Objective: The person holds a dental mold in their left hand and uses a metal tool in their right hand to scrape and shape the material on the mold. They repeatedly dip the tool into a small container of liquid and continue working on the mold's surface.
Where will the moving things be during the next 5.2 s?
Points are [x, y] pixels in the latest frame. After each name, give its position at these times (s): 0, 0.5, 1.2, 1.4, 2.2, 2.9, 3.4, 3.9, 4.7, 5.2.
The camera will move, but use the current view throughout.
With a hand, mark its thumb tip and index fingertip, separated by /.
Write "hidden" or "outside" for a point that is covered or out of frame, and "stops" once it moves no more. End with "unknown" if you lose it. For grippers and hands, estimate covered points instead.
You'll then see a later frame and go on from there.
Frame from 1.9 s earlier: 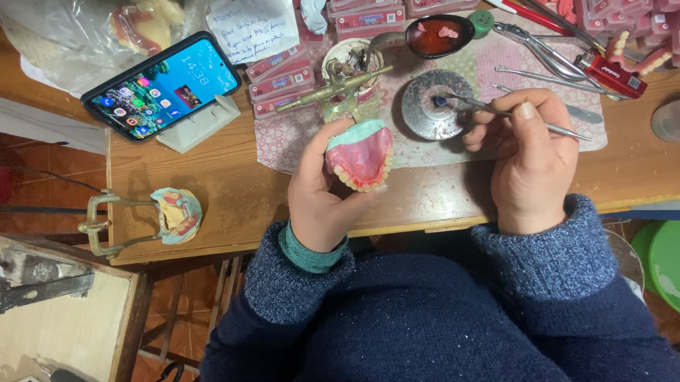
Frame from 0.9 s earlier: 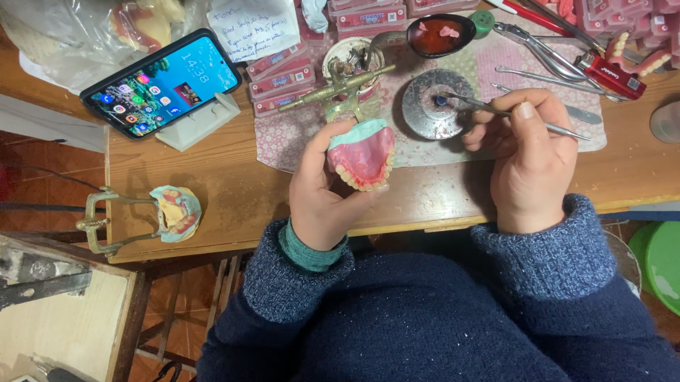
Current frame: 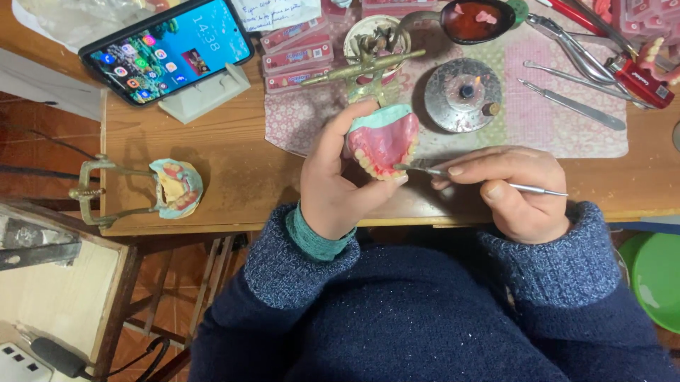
slim metal wax spatula: [480, 180] [478, 182] [479, 178] [479, 177] [480, 178] [549, 50] [495, 158] [485, 171] [493, 172] [535, 113]
right hand: [490, 185]/[461, 176] [484, 189]/[457, 181] [490, 184]/[464, 182] [490, 184]/[463, 180] [487, 182]/[461, 175] [568, 41]/[545, 44] [515, 153]/[492, 157] [497, 170]/[481, 167] [498, 181]/[480, 172] [544, 110]/[520, 115]

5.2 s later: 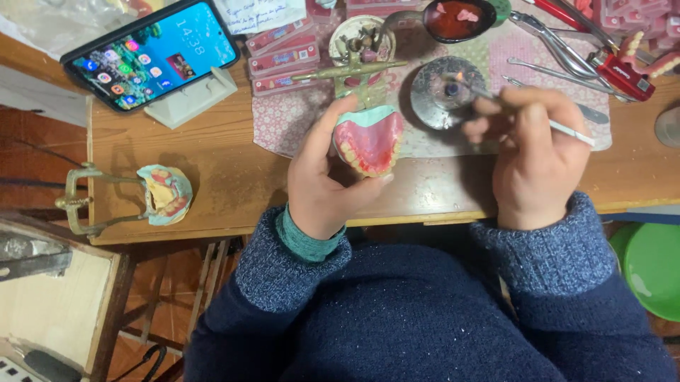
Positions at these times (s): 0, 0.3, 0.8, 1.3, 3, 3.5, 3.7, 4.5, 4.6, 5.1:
slim metal wax spatula: [518, 111] [516, 99] [520, 103] [523, 102] [521, 104] [521, 105] [520, 105] [465, 180] [466, 178] [467, 175]
right hand: [526, 109]/[504, 114] [532, 89]/[516, 92] [534, 92]/[518, 96] [535, 91]/[519, 96] [535, 94]/[518, 98] [535, 95]/[518, 100] [535, 95]/[518, 100] [468, 184]/[446, 179] stops

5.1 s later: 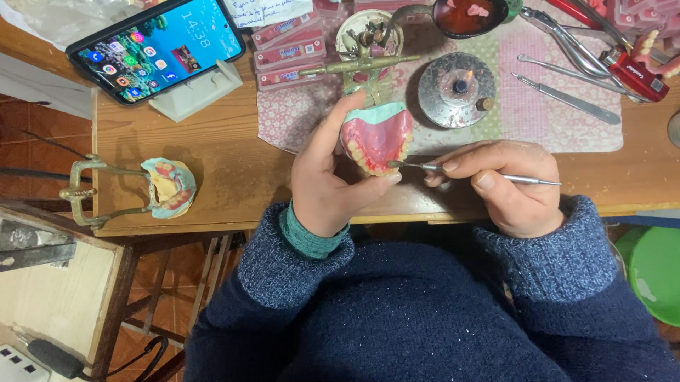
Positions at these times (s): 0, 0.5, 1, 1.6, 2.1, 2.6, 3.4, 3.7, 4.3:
slim metal wax spatula: [475, 173] [478, 173] [480, 173] [475, 173] [470, 170] [484, 175] [488, 167] [564, 35] [516, 108]
right hand: [479, 178]/[457, 175] [481, 179]/[457, 176] [482, 177]/[460, 177] [478, 180]/[454, 173] [467, 178]/[450, 167] [482, 178]/[462, 170] [497, 171]/[470, 166] [589, 27]/[561, 40] [547, 97]/[515, 109]

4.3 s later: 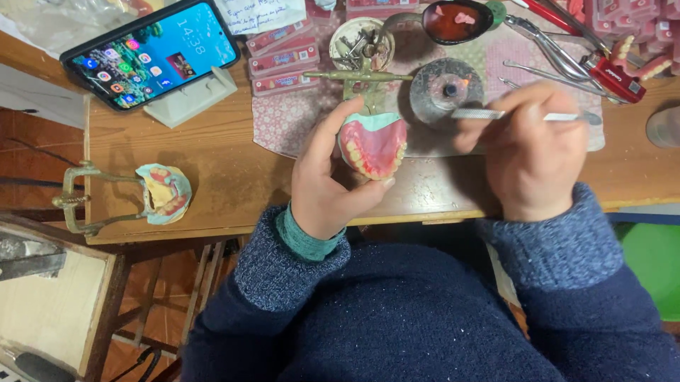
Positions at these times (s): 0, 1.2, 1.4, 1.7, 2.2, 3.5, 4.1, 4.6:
slim metal wax spatula: [505, 115] [485, 165] [483, 170] [482, 172] [480, 158] [472, 161] [545, 56] [531, 72]
left hand: [386, 178]/[354, 98] [386, 182]/[356, 105] [385, 184]/[354, 101] [384, 184]/[356, 101] [388, 183]/[358, 99] [385, 186]/[363, 111] stops
right hand: [534, 104]/[504, 115] [492, 175]/[473, 171] [492, 176]/[475, 172] [490, 179]/[473, 176] [492, 174]/[465, 162] [478, 163]/[458, 157] [563, 55]/[541, 57] [557, 72]/[530, 80]

